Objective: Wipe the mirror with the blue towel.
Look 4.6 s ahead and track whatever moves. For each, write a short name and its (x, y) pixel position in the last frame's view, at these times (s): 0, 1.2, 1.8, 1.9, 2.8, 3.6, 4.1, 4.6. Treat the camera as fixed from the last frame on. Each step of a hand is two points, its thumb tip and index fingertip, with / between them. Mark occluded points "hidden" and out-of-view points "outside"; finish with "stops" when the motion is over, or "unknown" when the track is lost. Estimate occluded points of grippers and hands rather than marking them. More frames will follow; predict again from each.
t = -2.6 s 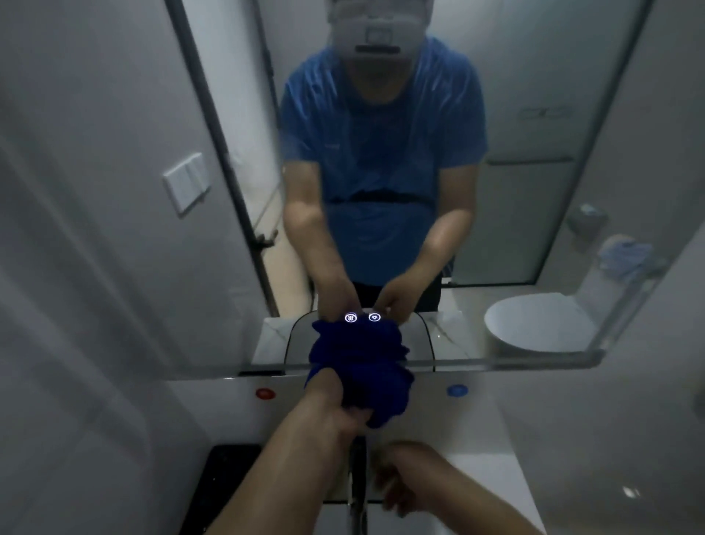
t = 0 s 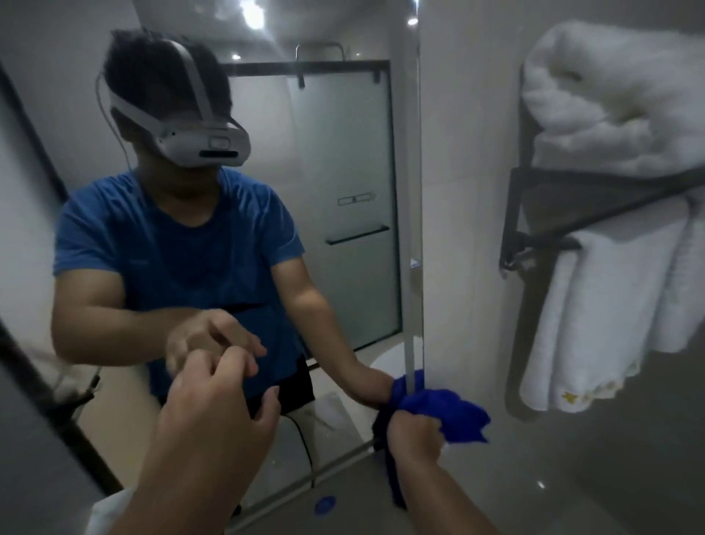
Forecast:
blue towel: (435, 417) (404, 211) (405, 320) (410, 327) (402, 131) outside (340, 36) (40, 66)
left hand: (276, 404)/(253, 382) (293, 389)/(273, 364) (282, 228)/(208, 150) (280, 228)/(213, 155) (278, 223)/(216, 150) (35, 249)/(33, 229) outside (198, 156)/(130, 56)
right hand: (406, 415)/(413, 422) (396, 181)/(412, 177) (396, 292)/(404, 298) (398, 290)/(405, 302) (419, 73)/(413, 92) outside/(133, 23) outside outside/(63, 23)

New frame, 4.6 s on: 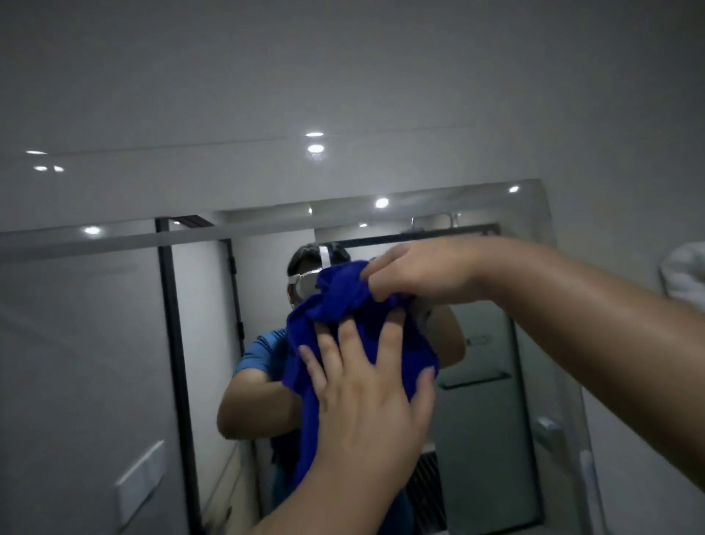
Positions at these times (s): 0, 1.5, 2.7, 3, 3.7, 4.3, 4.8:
blue towel: (355, 325) (295, 403) (100, 357) (58, 329) (97, 433) (180, 380) outside
left hand: (427, 372)/(390, 312) (322, 416)/(312, 368) (128, 323)/(96, 303) (59, 275)/(15, 260) (133, 419)/(106, 375) (230, 366)/(209, 325) outside/(33, 501)
right hand: (373, 292)/(365, 302) (410, 306)/(408, 316) (293, 297)/(279, 260) (259, 314)/(246, 262) (256, 317)/(242, 264) (252, 315)/(247, 264) (280, 329)/(256, 277)

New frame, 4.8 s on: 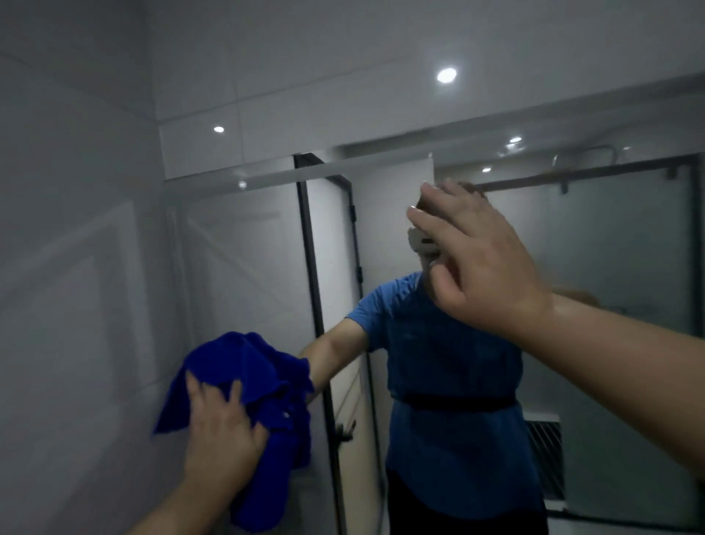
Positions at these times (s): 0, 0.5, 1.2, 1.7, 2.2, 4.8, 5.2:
blue towel: (248, 403) (410, 198) (433, 295) outside (587, 384) outside (281, 445)
left hand: (260, 410)/(244, 377) (472, 182)/(436, 149) (471, 304)/(456, 247) outside (658, 398)/(657, 329) outside (284, 427)/(273, 394)
right hand: (443, 261)/(419, 207) (690, 273)/(689, 211) (678, 281)/(675, 220) outside outside (485, 396)/(476, 377) (462, 374)/(458, 373)

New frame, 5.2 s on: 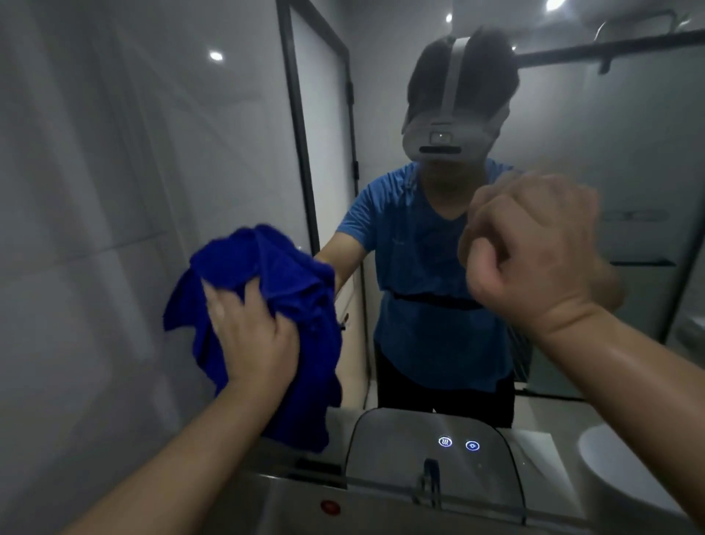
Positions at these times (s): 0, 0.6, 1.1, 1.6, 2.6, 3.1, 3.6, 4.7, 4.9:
blue towel: (270, 320) (344, 322) (396, 147) (547, 168) hidden hidden outside outside (619, 46)
left hand: (272, 302)/(257, 268) (364, 315)/(357, 276) (428, 110)/(419, 62) (560, 114)/(531, 48) (458, 163)/(447, 88) stops
right hand: (488, 235)/(483, 234) (487, 237)/(485, 238) (496, 247)/(497, 250) (538, 230)/(554, 205) unknown

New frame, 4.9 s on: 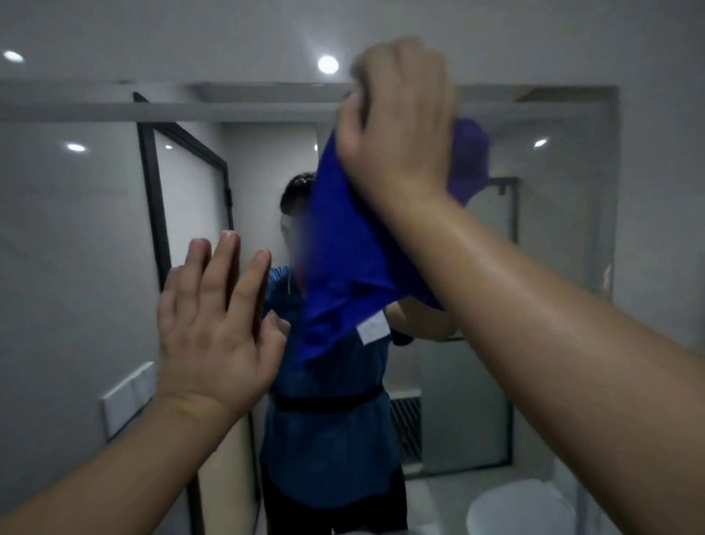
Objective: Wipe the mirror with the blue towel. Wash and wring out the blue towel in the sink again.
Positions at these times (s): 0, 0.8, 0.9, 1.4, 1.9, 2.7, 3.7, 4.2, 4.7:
blue towel: (369, 232) (377, 186) (269, 184) (133, 183) (496, 164) (42, 173) outside outside outside
left hand: (269, 314)/(248, 248) (93, 276)/(64, 191) (68, 282)/(9, 185) (64, 263)/(66, 191) (370, 280)/(390, 197) outside outside outside outside
right hand: (369, 96)/(370, 79) (354, 35)/(367, 16) (199, 44)/(224, 32) (56, 121)/(67, 71) (524, 68)/(519, 87) outside outside outside outside

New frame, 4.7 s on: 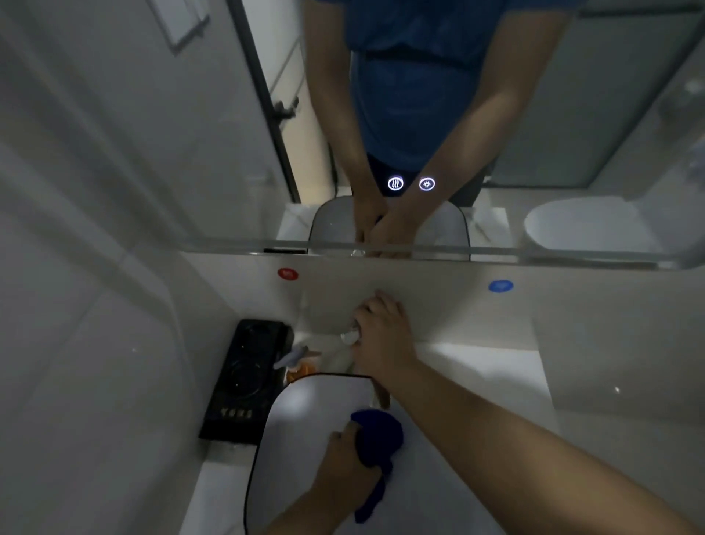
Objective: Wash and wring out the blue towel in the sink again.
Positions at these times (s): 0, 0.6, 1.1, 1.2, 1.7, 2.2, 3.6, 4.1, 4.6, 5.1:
blue towel: (377, 443) (381, 440) (354, 431) (352, 444) (390, 443) (365, 455) (389, 434) (361, 413) (378, 453) (360, 498)
chrome faucet handle: (356, 331) (375, 316) (375, 316) (375, 316) (375, 316) (375, 316) (375, 316) (375, 316) (373, 317) (370, 325)
left hand: (379, 460)/(366, 435) (383, 423)/(389, 413) (335, 437)/(336, 427) (329, 451)/(331, 454) (390, 432)/(394, 412) (363, 408)/(376, 429) unknown
right hand: (354, 342)/(356, 324) (431, 395)/(417, 389) (367, 413)/(359, 414) (358, 397)/(356, 413) (399, 410)/(397, 427) (367, 418)/(363, 411) (397, 407)/(376, 442) (390, 409)/(377, 408) (375, 353)/(360, 322) (373, 434)/(376, 439)

